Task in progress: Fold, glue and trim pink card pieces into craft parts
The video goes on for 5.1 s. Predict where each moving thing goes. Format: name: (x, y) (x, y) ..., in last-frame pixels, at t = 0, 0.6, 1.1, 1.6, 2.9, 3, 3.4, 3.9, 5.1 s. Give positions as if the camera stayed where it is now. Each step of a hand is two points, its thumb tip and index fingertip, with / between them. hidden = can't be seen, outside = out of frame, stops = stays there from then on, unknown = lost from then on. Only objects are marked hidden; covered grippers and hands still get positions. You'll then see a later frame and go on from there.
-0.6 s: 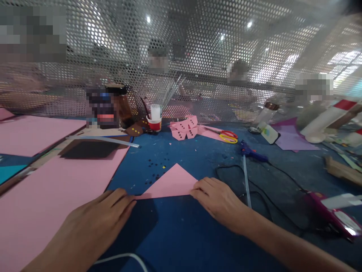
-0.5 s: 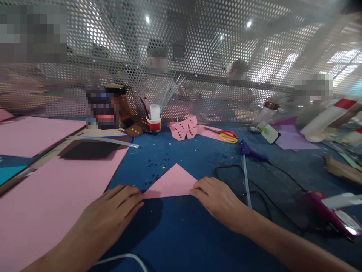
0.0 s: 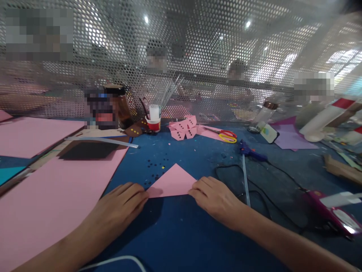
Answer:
left hand: (143, 200)/(148, 200) (145, 197)/(148, 200) (150, 196)/(148, 198) (147, 195)/(151, 196) (174, 217)/(179, 197) (175, 219)/(181, 198) (176, 219)/(184, 197) (175, 219)/(183, 197) (173, 217)/(185, 197)
right hand: (198, 195)/(191, 195) (194, 196)/(190, 198) (194, 191)/(192, 193) (196, 188)/(194, 191) (192, 189)/(194, 190) (189, 191)/(193, 190) (188, 190)/(192, 190) (189, 191)/(193, 191) (208, 189)/(201, 190)

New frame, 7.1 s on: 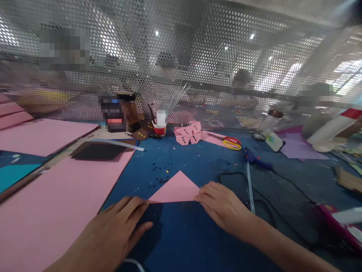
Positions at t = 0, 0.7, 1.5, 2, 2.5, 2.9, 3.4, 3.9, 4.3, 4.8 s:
pink triangular card with folded edge: (178, 190) (178, 190) (180, 178) (184, 168) (191, 178) (198, 210) (186, 210) (189, 216) stops
blue hot glue gun: (252, 159) (252, 159) (252, 159) (252, 159) (252, 159) (252, 159) (252, 159) (252, 159) (252, 159) (259, 151)
right hand: (204, 203)/(195, 202) (200, 202)/(196, 202) (210, 185)/(205, 185) (204, 197)/(198, 194) (220, 177)/(218, 167) (220, 193)/(204, 193) (200, 214)/(196, 210) (218, 177)/(215, 173) (262, 166)/(258, 157) (257, 157)/(259, 150)

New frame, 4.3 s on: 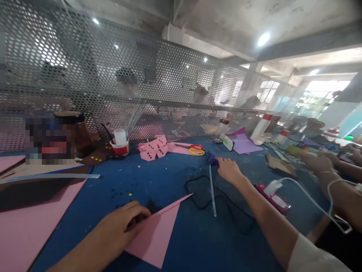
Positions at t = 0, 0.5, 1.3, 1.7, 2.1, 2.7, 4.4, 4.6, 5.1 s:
pink triangular card with folded edge: (156, 236) (157, 234) (154, 241) (154, 243) (154, 243) (154, 242) stops
blue hot glue gun: (213, 160) (217, 154) (166, 223) (167, 227) (167, 228) (167, 228) (173, 224) (173, 224) (175, 222)
left hand: (144, 222)/(151, 222) (131, 230)/(141, 220) (125, 228)/(127, 233) stops
right hand: (222, 166)/(218, 159) (217, 159)/(217, 152) (169, 235)/(171, 229) (168, 236)/(174, 228) (173, 233)/(174, 228) (176, 230)/(174, 228) (179, 224)/(180, 225) (180, 224)/(180, 223) (183, 221)/(182, 221)

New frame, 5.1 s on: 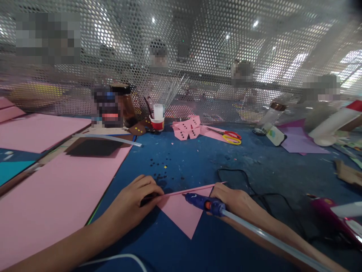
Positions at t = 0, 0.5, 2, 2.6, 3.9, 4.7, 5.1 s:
pink triangular card with folded edge: (184, 212) (184, 211) (184, 211) (184, 210) (183, 206) (181, 205) (183, 208)
blue hot glue gun: (206, 204) (207, 203) (215, 200) (217, 199) (235, 158) (248, 156) (251, 157)
right hand: (213, 205)/(211, 205) (212, 204)/(215, 207) (219, 203)/(220, 205) (222, 201)/(228, 204) (232, 165)/(233, 156) (251, 162)/(250, 154) (219, 170)/(214, 169)

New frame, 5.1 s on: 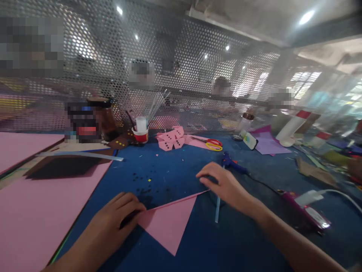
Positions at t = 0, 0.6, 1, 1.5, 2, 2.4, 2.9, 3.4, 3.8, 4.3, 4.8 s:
left hand: (143, 212)/(145, 213) (143, 212)/(146, 213) (140, 214)/(149, 215) (138, 217)/(144, 221) (135, 223)/(146, 221) (136, 221)/(151, 218) (142, 219)/(165, 209) (149, 215)/(165, 211) (148, 214)/(167, 209) (148, 214)/(169, 208) (150, 213)/(166, 210)
right hand: (202, 178)/(198, 177) (187, 200)/(184, 202) (190, 202)/(187, 205) (193, 207)/(188, 208) (190, 207)/(188, 210) (190, 208)/(187, 210) (187, 207)/(180, 207) (185, 206)/(176, 207) (185, 204)/(175, 206) (186, 205)/(176, 207) (184, 200)/(179, 203)

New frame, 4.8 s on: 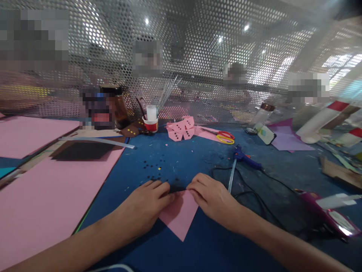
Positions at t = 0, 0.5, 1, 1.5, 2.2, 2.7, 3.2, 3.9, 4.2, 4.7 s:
left hand: (160, 199)/(175, 198) (161, 198)/(176, 198) (159, 200)/(176, 198) (158, 199)/(177, 198) (157, 200)/(176, 198) (154, 199)/(178, 196) (154, 198)/(171, 199) (149, 200)/(160, 207) (146, 199)/(157, 207) (141, 200)/(154, 207)
right hand: (193, 190)/(188, 193) (188, 189)/(189, 189) (191, 188)/(187, 188) (188, 190)/(187, 188) (185, 190)/(187, 187) (193, 189)/(187, 187) (194, 188)/(188, 187) (197, 189)/(188, 187) stops

